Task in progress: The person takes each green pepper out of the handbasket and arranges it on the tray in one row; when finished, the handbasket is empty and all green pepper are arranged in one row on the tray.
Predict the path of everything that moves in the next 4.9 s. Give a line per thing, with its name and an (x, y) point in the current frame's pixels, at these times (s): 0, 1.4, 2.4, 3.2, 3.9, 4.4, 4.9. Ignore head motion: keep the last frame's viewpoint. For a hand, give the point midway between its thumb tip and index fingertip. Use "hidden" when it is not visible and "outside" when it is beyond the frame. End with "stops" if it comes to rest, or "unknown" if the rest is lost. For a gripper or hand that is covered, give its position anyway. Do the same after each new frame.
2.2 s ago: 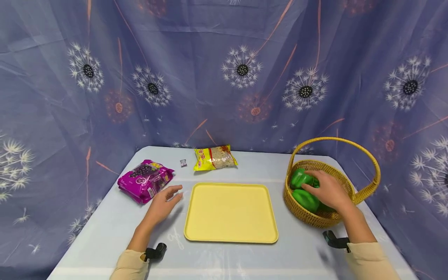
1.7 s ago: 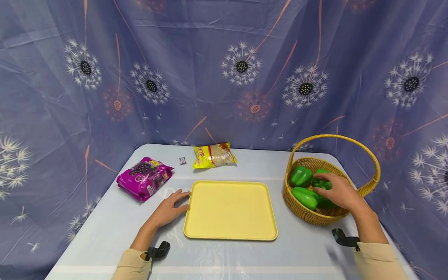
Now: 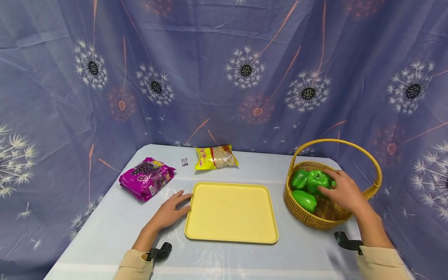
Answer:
green bell pepper: (318, 182) (277, 177) (241, 178) (222, 180) (205, 180) stops
right hand: (322, 180) (281, 175) (243, 177) (222, 178) (205, 178) (206, 177) (235, 178)

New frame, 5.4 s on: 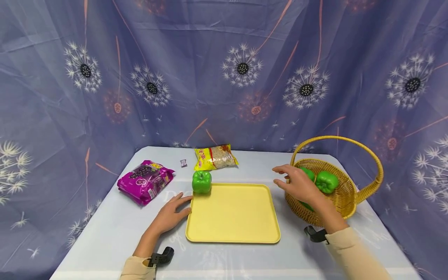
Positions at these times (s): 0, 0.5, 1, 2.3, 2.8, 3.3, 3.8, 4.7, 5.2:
green bell pepper: (327, 182) (327, 182) (325, 182) (326, 184) (322, 180) (311, 169) (276, 166) (235, 176) (226, 181)
right hand: (274, 177) (309, 169) (322, 177) (326, 183) (324, 175) (316, 164) (281, 162) (237, 172) (227, 178)

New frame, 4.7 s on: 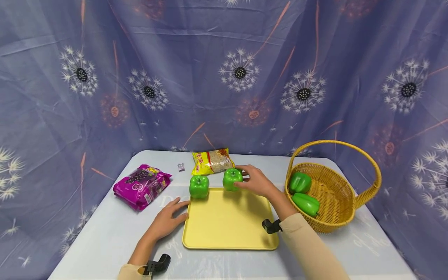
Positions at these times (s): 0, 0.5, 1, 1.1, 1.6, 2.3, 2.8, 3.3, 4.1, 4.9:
green bell pepper: (233, 180) (223, 185) (219, 187) stops
right hand: (235, 176) (225, 182) (219, 184) (219, 184) (232, 177) (274, 174) (297, 174) (308, 171) (303, 173) (302, 174)

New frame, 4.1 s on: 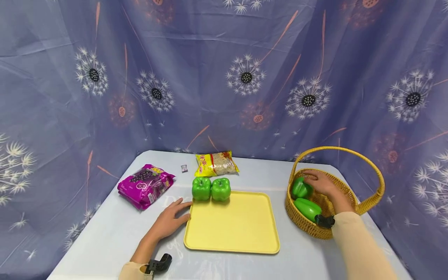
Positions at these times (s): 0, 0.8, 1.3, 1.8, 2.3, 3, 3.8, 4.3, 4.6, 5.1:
green bell pepper: (302, 188) (305, 187) (306, 186) (307, 184) (310, 185) (299, 181) (257, 187) (249, 190) (242, 189) (240, 190)
right hand: (306, 178) (305, 179) (305, 179) (306, 178) (308, 179) (298, 178) (254, 187) (245, 188) (239, 188) (237, 187)

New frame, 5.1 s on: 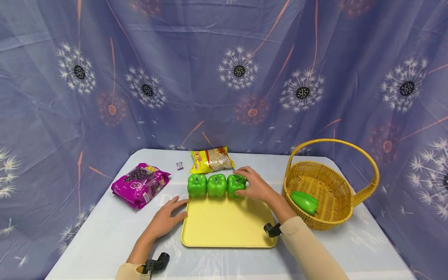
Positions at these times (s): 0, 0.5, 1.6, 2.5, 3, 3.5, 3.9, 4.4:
green bell pepper: (305, 202) (305, 202) (305, 202) (304, 203) (305, 204) (307, 200) (307, 191) (296, 182)
right hand: (234, 183) (241, 181) (276, 183) (307, 200) (309, 205) (308, 197) (305, 186) (293, 176)

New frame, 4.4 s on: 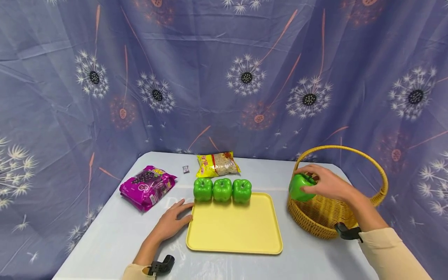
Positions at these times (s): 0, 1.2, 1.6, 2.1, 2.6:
green bell pepper: (302, 187) (270, 189) (264, 192) (261, 192) hidden
right hand: (299, 182) (265, 187) (259, 190) (256, 189) unknown

